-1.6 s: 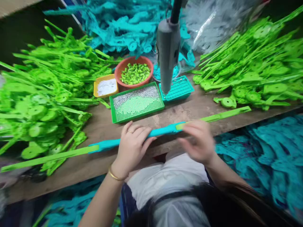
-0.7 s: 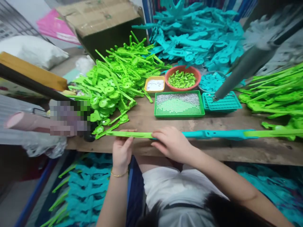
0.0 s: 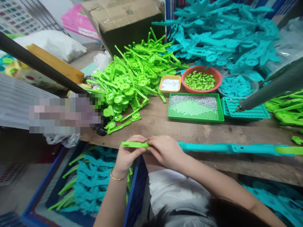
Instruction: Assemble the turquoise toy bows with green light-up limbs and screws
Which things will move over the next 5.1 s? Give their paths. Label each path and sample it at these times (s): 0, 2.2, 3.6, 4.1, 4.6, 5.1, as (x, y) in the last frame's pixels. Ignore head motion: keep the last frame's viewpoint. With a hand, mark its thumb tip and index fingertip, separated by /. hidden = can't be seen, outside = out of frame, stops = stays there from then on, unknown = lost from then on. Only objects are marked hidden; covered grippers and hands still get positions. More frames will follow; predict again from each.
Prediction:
assembled turquoise toy bow with green limbs: (226, 148) (116, 145) (149, 135) (92, 189) (84, 188) hidden
left hand: (145, 149)/(144, 142) (114, 145)/(105, 139) (150, 139)/(141, 132) (94, 195)/(73, 198) (90, 185)/(86, 186) (181, 194)/(182, 191)

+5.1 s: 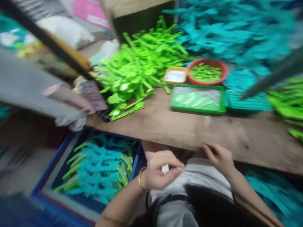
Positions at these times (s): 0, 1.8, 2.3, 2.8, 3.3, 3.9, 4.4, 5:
turquoise bow half shell with wires: hidden outside outside outside (192, 122) (203, 98) (211, 101) (204, 104)
left hand: (180, 168)/(181, 168) outside outside outside/(290, 221) (199, 154)/(195, 154) (216, 128)/(205, 123) (225, 130)/(219, 122) (219, 131)/(211, 126)
right hand: (203, 147)/(202, 146) outside outside outside outside/(302, 130) (263, 99)/(258, 102) (226, 123)/(220, 123) (255, 93)/(252, 93)

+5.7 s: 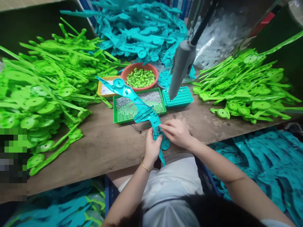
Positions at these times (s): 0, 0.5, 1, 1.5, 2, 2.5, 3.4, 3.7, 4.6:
turquoise bow half shell with wires: (144, 112) (144, 112) (145, 112) (138, 120) (100, 138) (140, 140) stops
left hand: (163, 134)/(158, 128) (164, 134)/(159, 130) (162, 134)/(158, 128) (159, 142)/(153, 132) (118, 173)/(100, 169) (143, 159)/(143, 157) (92, 141)/(92, 143) (95, 142)/(95, 143) (95, 141)/(100, 139)
right hand: (166, 127)/(162, 124) (182, 90)/(182, 91) (159, 131)/(157, 131) (152, 140)/(157, 133) (130, 152)/(131, 144) (159, 138)/(158, 138) (168, 141)/(168, 138) (170, 140)/(171, 135) (155, 135)/(153, 127)

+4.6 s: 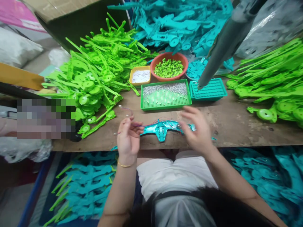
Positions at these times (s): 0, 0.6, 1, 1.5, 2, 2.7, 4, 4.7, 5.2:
left hand: (130, 118)/(132, 118) (142, 121)/(145, 121) (180, 131)/(179, 120) (159, 131)/(163, 132) (161, 135)/(162, 131) (165, 138)/(162, 132) (162, 127)/(163, 130) (155, 128)/(160, 131) (155, 133)/(157, 131)

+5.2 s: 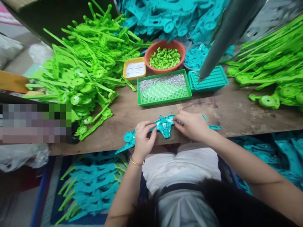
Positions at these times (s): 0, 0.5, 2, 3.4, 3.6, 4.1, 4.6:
turquoise bow half shell with wires: (164, 125) (164, 125) (166, 125) (170, 125) (176, 124) (181, 120) (173, 124)
left hand: (155, 129)/(157, 126) (160, 130)/(160, 128) (162, 128)/(163, 130) (117, 123)/(117, 124) (97, 128)/(95, 130) (101, 136)/(101, 137) (96, 141)/(99, 139)
right hand: (175, 121)/(175, 122) (175, 119)/(175, 119) (171, 125)/(172, 127) (201, 129)/(200, 122) (209, 123)/(205, 117) (197, 112)/(193, 107) (108, 143)/(111, 146)

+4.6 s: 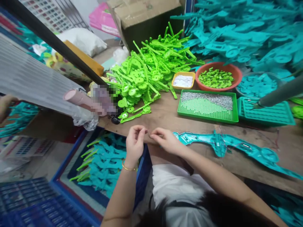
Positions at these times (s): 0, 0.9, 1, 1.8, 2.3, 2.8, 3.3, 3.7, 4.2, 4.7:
turquoise bow half shell with wires: (218, 143) (221, 140) (223, 138) (226, 138) (224, 141) stops
green bow limb half: (137, 114) (164, 131) (166, 131) (165, 133) (165, 134) (164, 134) (163, 133) (164, 133) (168, 135) (168, 136)
left hand: (143, 129)/(144, 128) (179, 145)/(180, 132) (181, 147)/(183, 134) (181, 147)/(182, 137) (160, 137)/(161, 133) (153, 128)/(155, 128) (155, 128)/(157, 128) (158, 128)/(160, 129) (161, 132)/(164, 126) (166, 132)/(170, 132)
right hand: (151, 134)/(151, 137) (200, 134)/(199, 134) (202, 134)/(200, 134) (203, 133)/(202, 133) (171, 137)/(171, 140) (170, 134)/(168, 135) (168, 135)/(166, 136) (169, 138)/(169, 139) (169, 130)/(171, 133) (171, 134)/(170, 135)

